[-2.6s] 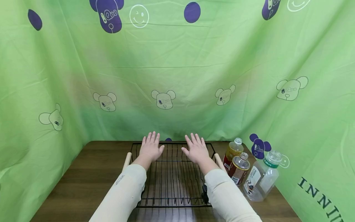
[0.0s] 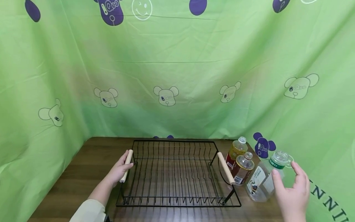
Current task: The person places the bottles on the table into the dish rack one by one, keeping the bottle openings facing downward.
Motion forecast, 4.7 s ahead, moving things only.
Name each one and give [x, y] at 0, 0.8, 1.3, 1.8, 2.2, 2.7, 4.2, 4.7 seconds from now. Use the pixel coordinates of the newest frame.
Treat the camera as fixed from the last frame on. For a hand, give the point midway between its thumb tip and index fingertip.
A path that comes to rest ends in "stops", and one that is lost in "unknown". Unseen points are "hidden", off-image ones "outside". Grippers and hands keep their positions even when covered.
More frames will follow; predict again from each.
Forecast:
clear bottle with green neck band: [265, 178] [266, 177] [266, 177] [275, 167] [281, 152] [273, 136] [198, 134] [186, 140]
right hand: [294, 165] [285, 171] [285, 171] [294, 159] [300, 144] [290, 130] [206, 133] [195, 138]

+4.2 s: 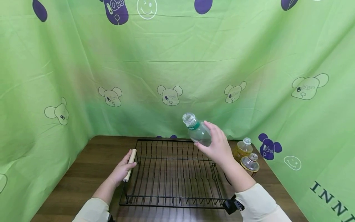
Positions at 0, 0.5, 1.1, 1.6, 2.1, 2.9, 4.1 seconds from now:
clear bottle with green neck band: [201, 134] [189, 139] [183, 147] [181, 152] [182, 156] [176, 149] [177, 142]
left hand: [143, 156] [144, 152] [162, 142] [175, 143] [177, 152] [168, 148] [166, 148]
right hand: [209, 133] [198, 139] [190, 146] [185, 153] [184, 156] [195, 145] [209, 137]

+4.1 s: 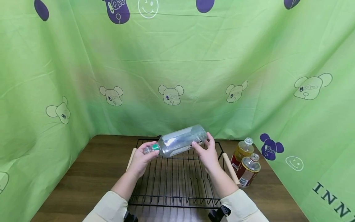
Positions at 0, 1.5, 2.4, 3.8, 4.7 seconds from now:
clear bottle with green neck band: [177, 142] [184, 141] [176, 141] [167, 147] [166, 147]
left hand: [167, 147] [173, 154] [144, 151] [143, 154] unknown
right hand: [210, 137] [213, 129] [199, 123] [182, 128] [181, 128]

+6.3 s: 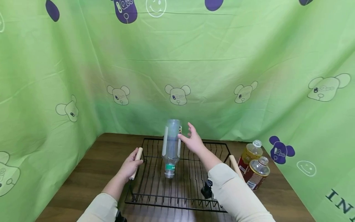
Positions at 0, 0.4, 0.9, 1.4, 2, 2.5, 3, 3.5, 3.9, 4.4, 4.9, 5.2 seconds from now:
small bottle with dark red label: [256, 173] [256, 173] [256, 173] [256, 173] [256, 173] [256, 173] [256, 174] [256, 174] [258, 170] [259, 161] [255, 150] [249, 145]
right hand: [194, 128] [211, 125] [235, 128] [258, 133] [274, 153] [274, 164] [271, 171] [271, 172] [272, 167] [274, 159] [271, 146] [265, 141]

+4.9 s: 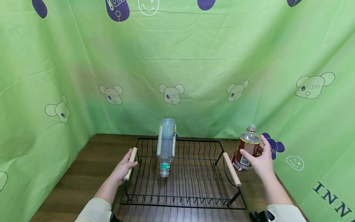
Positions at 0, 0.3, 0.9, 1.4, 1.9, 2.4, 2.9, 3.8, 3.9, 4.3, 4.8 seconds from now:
small bottle with dark red label: [248, 147] [242, 142] [226, 139] [211, 142] [203, 146] [195, 151] [186, 158] [179, 163] [179, 163] [178, 163] [177, 159]
right hand: [263, 143] [257, 138] [240, 133] [222, 136] [212, 139] [202, 145] [193, 152] [186, 161] [186, 161] [186, 161] [189, 156]

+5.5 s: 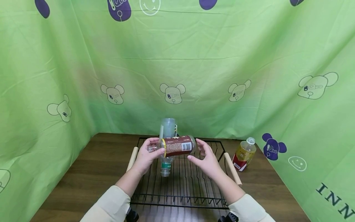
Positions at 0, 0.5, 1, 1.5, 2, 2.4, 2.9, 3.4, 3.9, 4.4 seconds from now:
small bottle with dark red label: [174, 146] [177, 145] [181, 146] [181, 145] [188, 143] [190, 145] [187, 150] [186, 154] stops
left hand: [171, 145] [174, 147] [180, 153] [180, 152] [163, 144] [148, 147] [145, 152] unknown
right hand: [202, 147] [201, 143] [202, 139] [203, 138] [207, 134] [205, 135] [199, 138] [197, 141] stops

